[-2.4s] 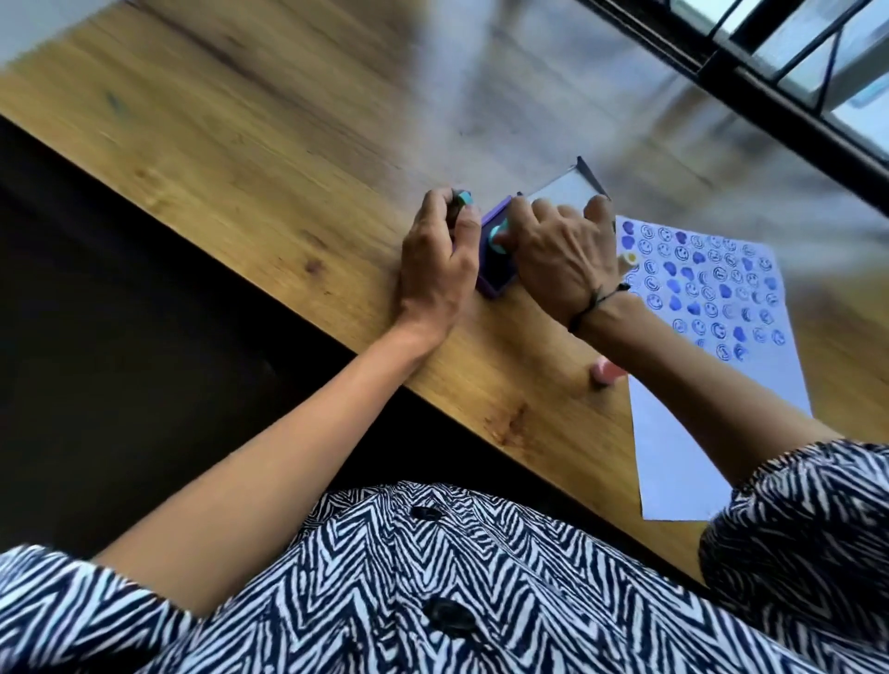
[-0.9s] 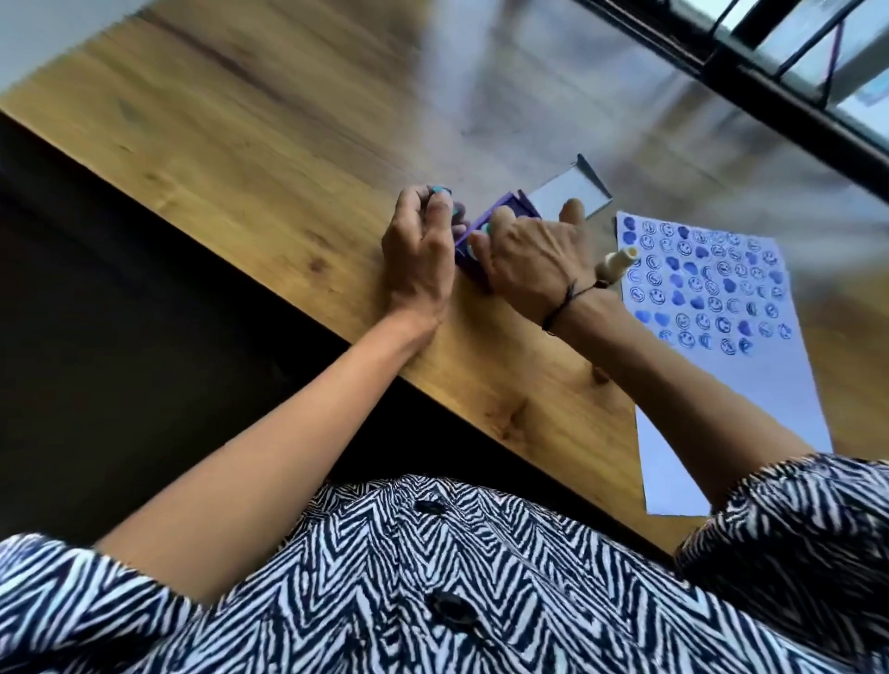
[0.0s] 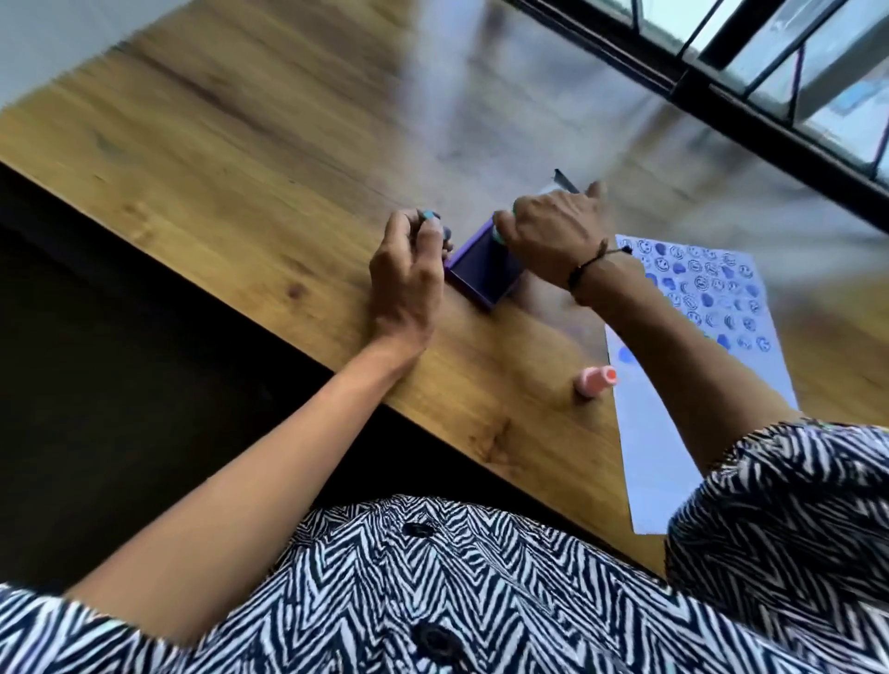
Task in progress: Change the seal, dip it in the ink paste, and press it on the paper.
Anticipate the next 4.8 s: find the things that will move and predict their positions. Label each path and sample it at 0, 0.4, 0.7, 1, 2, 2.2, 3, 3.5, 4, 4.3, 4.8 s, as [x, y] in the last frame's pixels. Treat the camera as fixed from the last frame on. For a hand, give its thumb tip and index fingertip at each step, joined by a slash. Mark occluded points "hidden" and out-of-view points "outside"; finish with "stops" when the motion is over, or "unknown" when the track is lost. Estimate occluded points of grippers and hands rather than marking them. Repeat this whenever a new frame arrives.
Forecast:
teal stamp: [499, 235] [509, 245] [518, 247] [515, 273] [829, 361] [808, 352] [774, 351] [760, 350] [760, 350] [760, 351] [887, 387]
teal stamp cap: [428, 218] [429, 219] [431, 221] [433, 221] [784, 401] [773, 433] [757, 410] [754, 407] stops
left hand: [429, 219]/[442, 221] [432, 218]/[446, 222] [431, 220]/[442, 221] [433, 221]/[446, 226] [792, 415]/[791, 392] [777, 436]/[775, 414] [765, 414]/[756, 392] [763, 409]/[756, 386] stops
right hand: [498, 205]/[523, 236] [513, 211]/[536, 240] [527, 213]/[542, 253] [521, 233]/[545, 271] [824, 368]/[833, 351] [786, 365]/[787, 340] [773, 351]/[763, 338] [770, 351]/[758, 338] [769, 351]/[756, 338] [764, 353]/[751, 336] [877, 395]/[865, 373]

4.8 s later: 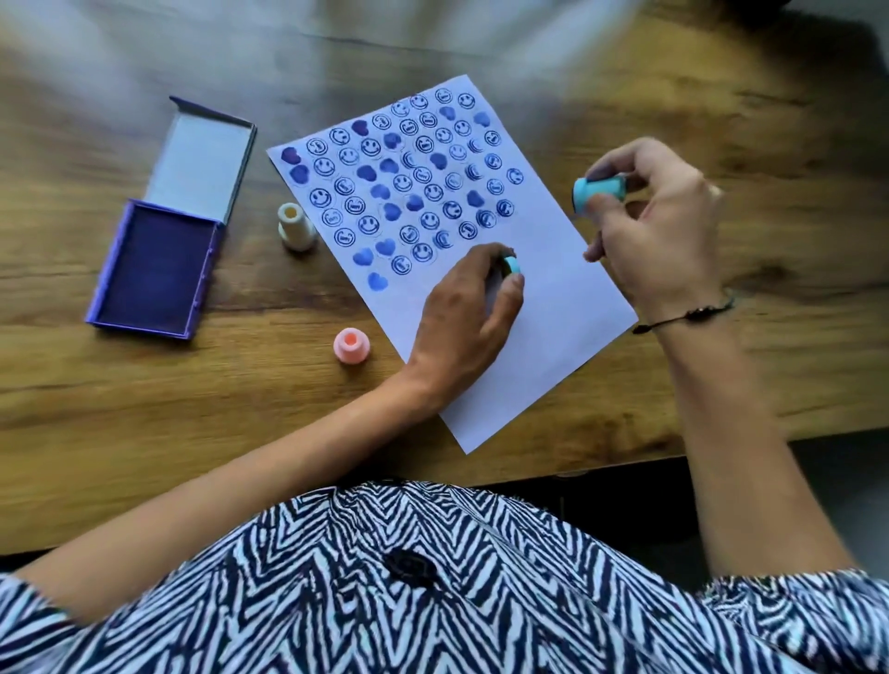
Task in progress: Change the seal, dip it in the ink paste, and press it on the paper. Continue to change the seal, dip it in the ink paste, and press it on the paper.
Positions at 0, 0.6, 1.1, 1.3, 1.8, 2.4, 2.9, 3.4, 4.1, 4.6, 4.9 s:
teal stamp: [599, 192] [540, 247] [465, 259] [378, 249] [309, 260] [311, 267] stops
teal stamp cap: [510, 267] [488, 249] [436, 268] [347, 260] [304, 279] hidden hidden hidden hidden hidden hidden
pink stamp: [351, 345] [351, 345] [351, 345] [351, 345] [351, 345] [278, 327] [111, 209] [168, 251] [161, 247] [151, 226] [144, 211]
pink stamp cap with yellow sticker: hidden hidden hidden hidden hidden [246, 344] [83, 330] [130, 341] [153, 330] [152, 327] [145, 333]
left hand: [519, 268]/[509, 247] [493, 257]/[491, 229] [431, 267]/[433, 255] [345, 257]/[346, 247] [216, 289]/[221, 253] [255, 356]/[254, 331] [93, 324]/[110, 342] [135, 339]/[154, 334] [147, 328]/[154, 324] [152, 332]/[150, 323] [151, 339]/[153, 328]
right hand: [604, 198]/[586, 179] [538, 245]/[540, 231] [452, 265]/[451, 253] [365, 262]/[357, 249] [300, 262]/[290, 240] [252, 345]/[243, 331] [108, 188]/[93, 184] [165, 237]/[154, 237] [161, 244]/[141, 249] [133, 271]/[124, 271] [140, 227]/[108, 211]

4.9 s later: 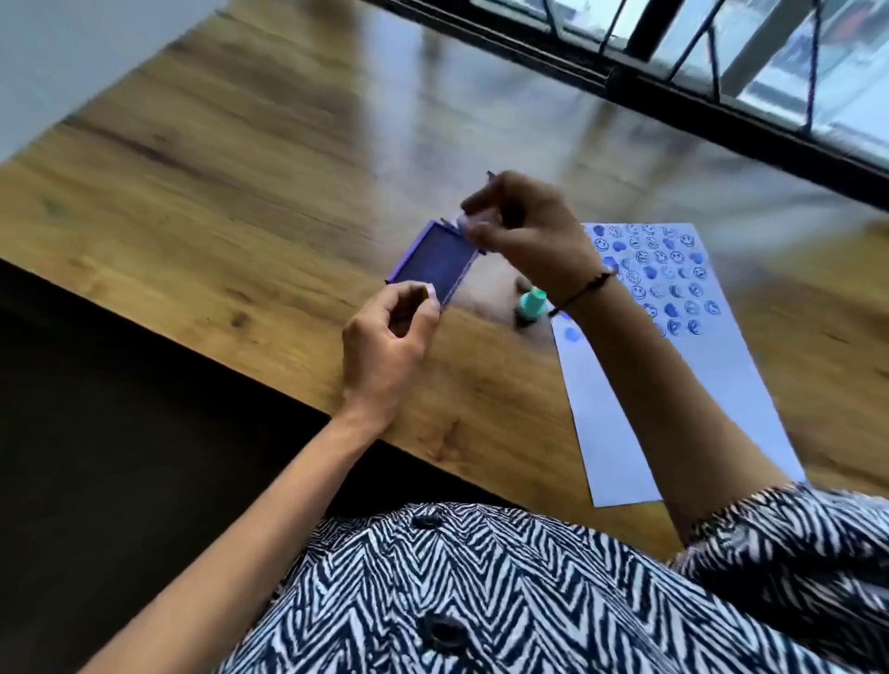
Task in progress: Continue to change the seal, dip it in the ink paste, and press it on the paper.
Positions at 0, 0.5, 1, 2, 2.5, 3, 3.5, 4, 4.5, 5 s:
pink stamp: [476, 222] [760, 306] [727, 322] [717, 325] [840, 320] [780, 350] [704, 377] [603, 361] [592, 354] [473, 258]
pink stamp cap with yellow sticker: [429, 292] [711, 362] [726, 389] [724, 389] [722, 389] [736, 325] [662, 351] [569, 348] [593, 410] [445, 306]
left hand: [431, 296]/[434, 291] [714, 366]/[711, 352] [729, 392]/[720, 378] [731, 384]/[716, 376] [734, 387]/[720, 378] [739, 333]/[744, 326] [664, 361]/[672, 350] [570, 353]/[576, 346] [603, 409]/[594, 392] [451, 302]/[463, 318]
right hand: [467, 230]/[460, 215] [744, 302]/[757, 295] [743, 316]/[727, 309] [731, 317]/[720, 314] [840, 304]/[836, 301] [771, 332]/[785, 332] [699, 362]/[708, 360] [594, 351]/[601, 346] [592, 343]/[587, 336] [484, 242]/[471, 242]

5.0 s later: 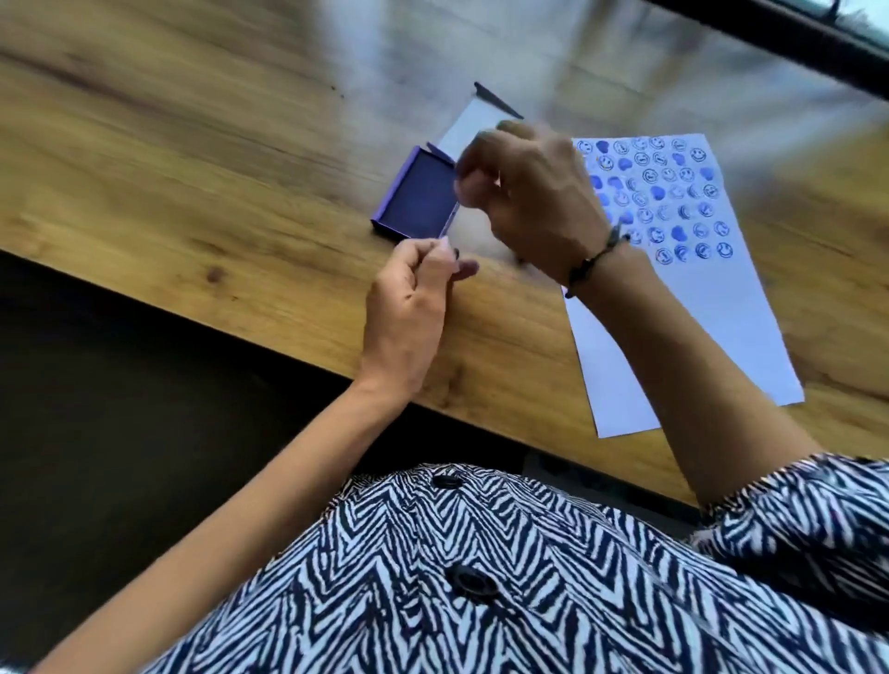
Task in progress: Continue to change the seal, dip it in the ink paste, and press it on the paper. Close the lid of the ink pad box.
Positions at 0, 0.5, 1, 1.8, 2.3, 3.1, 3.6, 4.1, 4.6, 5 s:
pink stamp: [469, 188] [538, 239] [599, 285] [575, 288] [574, 289] [624, 307] [576, 339] [550, 300] [539, 294] [539, 294]
pink stamp cap with yellow sticker: [443, 245] [369, 230] [617, 377] [603, 386] [602, 386] [570, 301] [553, 337] [534, 303] hidden hidden
ink pad lid: [472, 122] [472, 122] [472, 122] [472, 122] [472, 122] [472, 122] [472, 122] [472, 122] [511, 124] [501, 50]
left hand: [449, 239]/[463, 257] [364, 227]/[382, 241] [630, 372]/[605, 359] [612, 376]/[592, 356] [614, 376]/[596, 355] [568, 312]/[583, 299] [549, 340]/[551, 334] [526, 311]/[523, 279] [520, 148]/[481, 78] [512, 90]/outside
right hand: [481, 167]/[466, 168] [421, 189]/[407, 187] [590, 287]/[590, 278] [584, 263]/[580, 264] [582, 263]/[577, 268] [602, 299]/[616, 290] [551, 332]/[560, 329] [539, 296]/[542, 287] [555, 261]/[585, 214] [590, 81]/[590, 104]

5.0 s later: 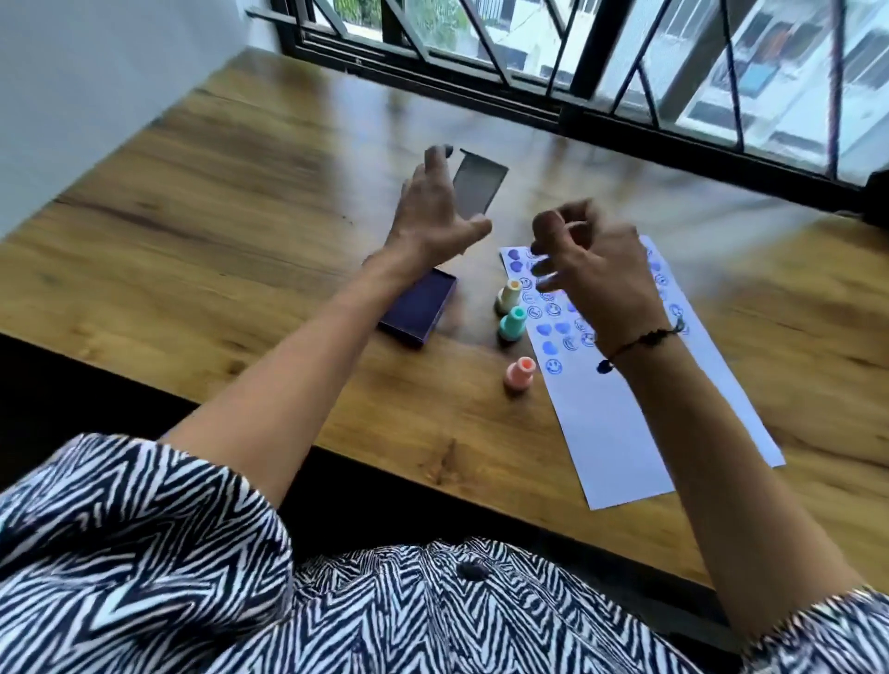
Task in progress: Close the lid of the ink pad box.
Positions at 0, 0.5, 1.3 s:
ink pad lid: [472, 188] [425, 239] [405, 293]
left hand: [482, 215]/[446, 157] [449, 279]/[401, 222] [352, 330]/[362, 276]
right hand: [534, 211]/[537, 225] [446, 224]/[388, 231] [399, 347]/[417, 271]

